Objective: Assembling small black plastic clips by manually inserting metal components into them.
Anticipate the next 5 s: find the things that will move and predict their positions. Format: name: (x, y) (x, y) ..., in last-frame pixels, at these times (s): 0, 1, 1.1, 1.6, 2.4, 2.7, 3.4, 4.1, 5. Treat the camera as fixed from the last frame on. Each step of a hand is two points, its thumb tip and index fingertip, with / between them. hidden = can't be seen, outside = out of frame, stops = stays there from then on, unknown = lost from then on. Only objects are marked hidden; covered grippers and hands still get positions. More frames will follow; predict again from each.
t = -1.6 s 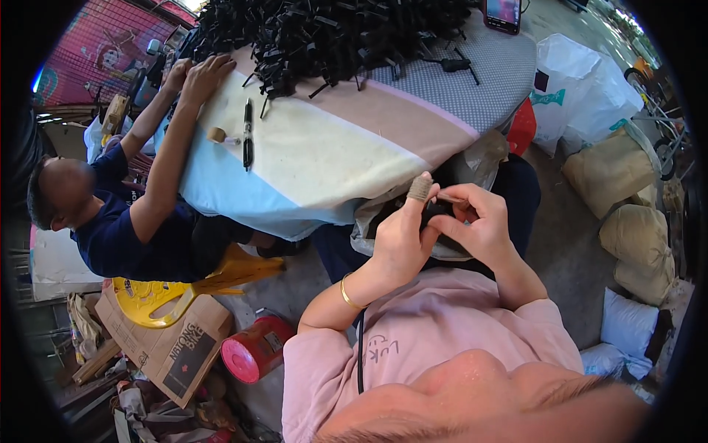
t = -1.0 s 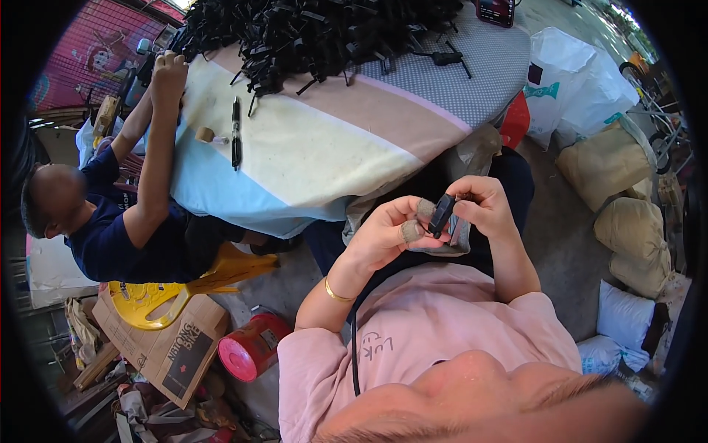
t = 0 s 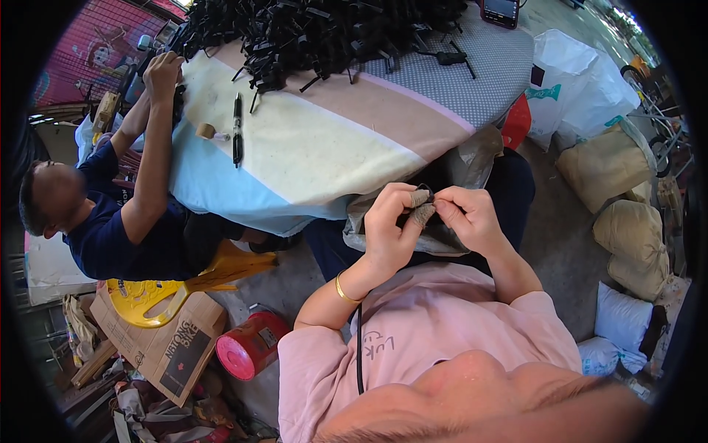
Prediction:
small metal hand tool: hidden (430, 176) (429, 182) (421, 189) (425, 199) (426, 220) (425, 203) hidden (414, 194)
black plastic clip: (450, 58) (410, 173) (411, 175) (411, 182) (399, 195) (405, 203) (411, 201) (411, 211) hidden
left hand: (423, 209)/(419, 198) (423, 209)/(391, 156) (424, 210)/(396, 156) (408, 199)/(403, 173) (400, 205)/(393, 179) (391, 197)/(404, 171) (421, 216)/(417, 188) (416, 215)/(410, 198) (393, 189)/(389, 146)
right hand: (435, 205)/(435, 203) (421, 189)/(418, 176) (421, 190)/(416, 177) (429, 192)/(422, 189) (421, 210)/(420, 199) (433, 223)/(436, 215) (431, 206)/(423, 202) (428, 206)/(422, 200) (418, 196)/(417, 187)

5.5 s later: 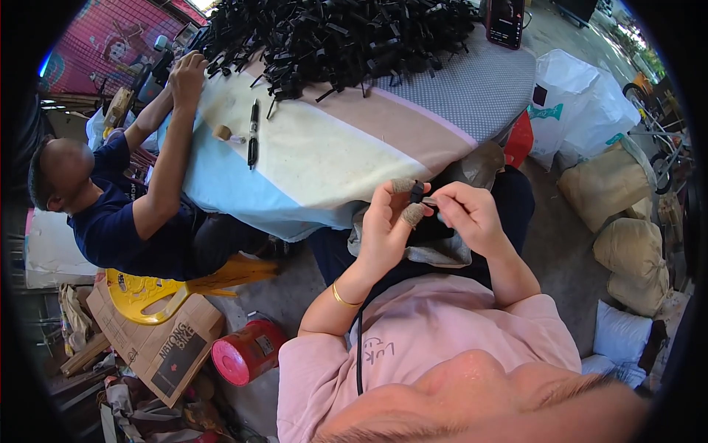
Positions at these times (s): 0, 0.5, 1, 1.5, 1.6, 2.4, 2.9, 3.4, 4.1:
small metal hand tool: (429, 202) (424, 205) (437, 204) (440, 204) (438, 204) (439, 111) (436, 67) hidden hidden
black plastic clip: (417, 193) (420, 195) (400, 198) (429, 209) (425, 208) (411, 210) hidden hidden hidden
black plastic clip: hidden hidden hidden hidden hidden hidden hidden (410, 176) (419, 194)
left hand: (418, 209)/(412, 186) (420, 210)/(415, 193) (401, 202)/(402, 182) (432, 234)/(433, 196) (436, 232)/(432, 198) (421, 219)/(413, 200) (428, 231)/(427, 203) (408, 195)/(409, 157) (419, 211)/(414, 190)
right hand: (442, 198)/(435, 202) (431, 206)/(428, 200) (429, 220)/(429, 204) (426, 221)/(434, 200) (426, 218)/(431, 203) (426, 209)/(422, 203) (430, 73)/(443, 71) (424, 202)/(430, 194) (430, 203)/(427, 198)

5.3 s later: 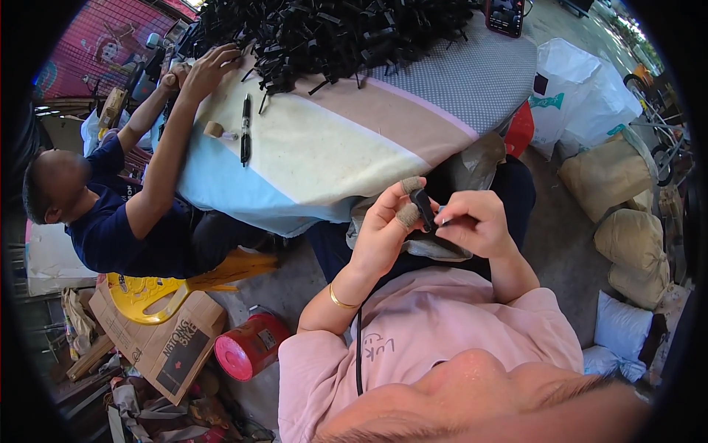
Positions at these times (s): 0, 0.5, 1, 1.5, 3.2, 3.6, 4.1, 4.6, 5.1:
small metal hand tool: (441, 209) (427, 202) (421, 205) (438, 56) hidden (436, 203) (442, 203) (425, 208) (424, 115)
black plastic clip: hidden hidden hidden hidden (415, 185) (393, 194) (427, 209) (413, 202) (415, 211)
left hand: (414, 208)/(419, 179) (427, 220)/(420, 184) (420, 211)/(415, 195) (429, 224)/(422, 188) (415, 201)/(409, 185) (389, 196)/(389, 169) (421, 224)/(429, 192) (421, 215)/(415, 195) (422, 223)/(408, 194)
right hand: (438, 231)/(439, 218) (428, 208)/(424, 201) (426, 204)/(420, 199) (430, 65)/(436, 52) (427, 196)/(423, 195) (428, 215)/(428, 203) (429, 219)/(435, 200) (430, 205)/(420, 202) (436, 177)/(435, 166)

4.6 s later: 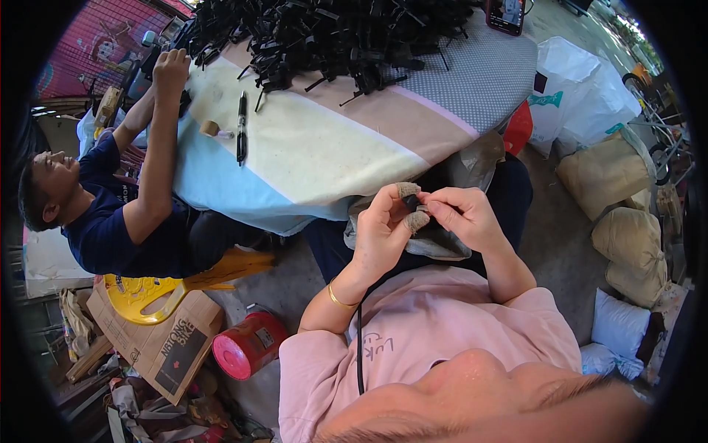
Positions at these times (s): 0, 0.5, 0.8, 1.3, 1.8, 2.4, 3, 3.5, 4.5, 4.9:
small metal hand tool: (424, 207) (423, 113) (419, 66) hidden hidden (421, 200) (440, 192) hidden hidden (412, 91)
black plastic clip: hidden hidden hidden (411, 180) (404, 189) (410, 195) (420, 198) (433, 217) (417, 200) hidden
left hand: (420, 214)/(414, 194) (420, 222)/(407, 193) (432, 234)/(425, 200) (386, 197)/(409, 163) (403, 205)/(399, 168) (422, 208)/(412, 184) (419, 212)/(406, 186) (422, 240)/(429, 208) (412, 208)/(404, 193) (421, 225)/(414, 200)
right hand: (430, 204)/(419, 201) (435, 176)/(435, 164) (421, 71)/(420, 54) (428, 177)/(419, 161) (436, 199)/(431, 178) (430, 199)/(422, 192) (428, 211)/(426, 194) (443, 209)/(437, 195) (423, 202)/(423, 200) (420, 103)/(412, 88)

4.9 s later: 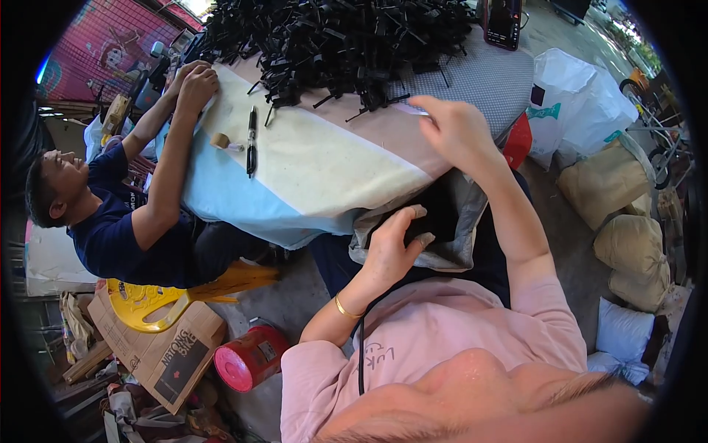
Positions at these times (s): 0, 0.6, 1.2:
small metal hand tool: (415, 109) (410, 167) (417, 216)
left hand: (425, 236)/(417, 213) (384, 188)/(382, 158) (405, 221)/(388, 174)
right hand: (422, 120)/(415, 105) (414, 167)/(411, 160) (412, 224)/(412, 213)

